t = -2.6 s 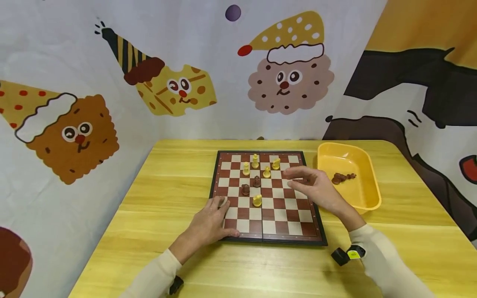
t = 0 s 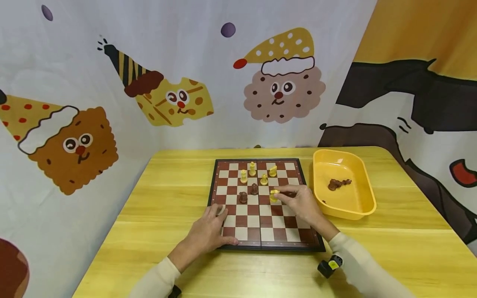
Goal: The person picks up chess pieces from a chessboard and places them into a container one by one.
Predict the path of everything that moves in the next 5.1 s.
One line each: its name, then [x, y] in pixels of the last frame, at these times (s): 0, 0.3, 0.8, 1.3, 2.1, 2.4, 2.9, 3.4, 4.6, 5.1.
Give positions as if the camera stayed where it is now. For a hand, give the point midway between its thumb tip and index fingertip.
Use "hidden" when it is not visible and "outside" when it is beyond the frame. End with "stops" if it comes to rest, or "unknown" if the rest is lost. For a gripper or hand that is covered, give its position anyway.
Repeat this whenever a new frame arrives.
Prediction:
cream chess piece: [274, 196] [278, 195] [293, 188] [320, 176] [329, 179] [330, 181] [331, 182] [332, 182] [320, 192] [320, 192]
right hand: [275, 194] [281, 191] [294, 186] [322, 172] [332, 175] [333, 176] [333, 176] [336, 177] [323, 172] [302, 166]

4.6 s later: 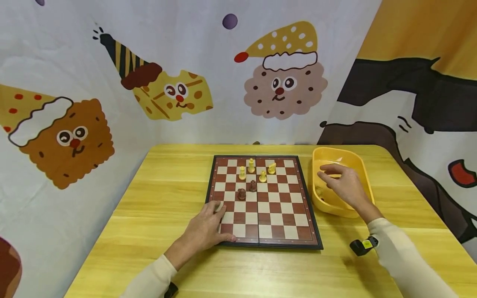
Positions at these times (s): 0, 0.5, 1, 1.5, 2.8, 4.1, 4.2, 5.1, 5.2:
cream chess knight: [271, 168] [271, 168] [271, 168] [271, 168] [273, 164] [292, 169] [292, 169] [315, 171] [317, 171]
right hand: [322, 170] [301, 164] [280, 156] [274, 164] [274, 161] [293, 165] [293, 165] [317, 166] [318, 167]

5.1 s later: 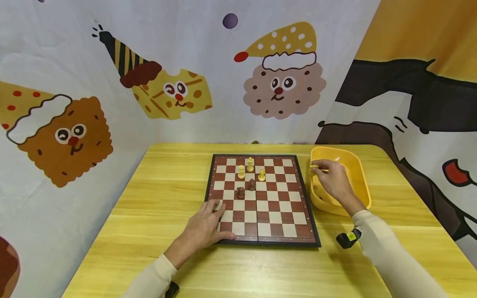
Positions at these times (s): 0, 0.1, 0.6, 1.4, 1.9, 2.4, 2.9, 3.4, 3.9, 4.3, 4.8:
cream chess knight: [314, 170] [315, 170] [323, 174] [330, 175] [331, 176] [329, 174] [328, 174] [323, 191] stops
right hand: [315, 165] [316, 167] [324, 170] [332, 171] [333, 171] [331, 169] [330, 170] [331, 162] [314, 168] [293, 161] [268, 161]

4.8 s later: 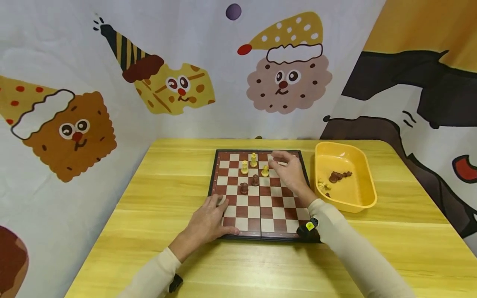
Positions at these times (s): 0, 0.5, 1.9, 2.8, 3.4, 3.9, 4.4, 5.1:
cream chess bishop: [265, 171] [265, 171] [268, 159] [274, 161] [280, 161] [287, 160] [293, 163] [305, 165]
right hand: [272, 157] [265, 167] [268, 156] [275, 158] [280, 158] [287, 159] [293, 161] [308, 162]

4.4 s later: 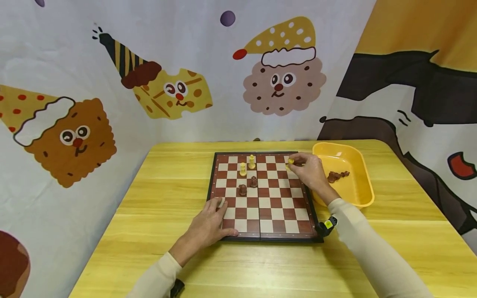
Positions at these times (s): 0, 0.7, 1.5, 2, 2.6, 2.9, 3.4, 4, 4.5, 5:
cream chess bishop: [290, 164] [302, 166] [314, 165] [320, 165] [326, 168] [327, 169] [331, 174] [333, 184] stops
right hand: [290, 162] [304, 163] [316, 162] [322, 162] [327, 167] [328, 168] [332, 167] [331, 169] [313, 169] [285, 173]

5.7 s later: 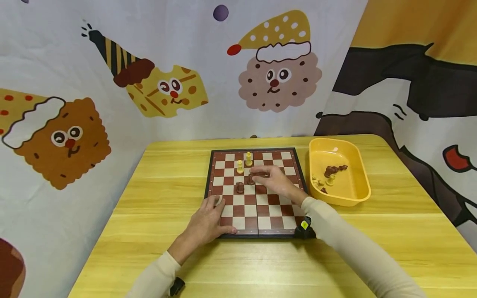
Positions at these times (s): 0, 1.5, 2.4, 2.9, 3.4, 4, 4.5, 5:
dark brown chess piece: [250, 179] [250, 178] [257, 169] [262, 169] [275, 166] [281, 169] [283, 172] [304, 160]
right hand: [253, 175] [250, 177] [257, 166] [261, 166] [274, 163] [281, 167] [283, 168] [306, 157]

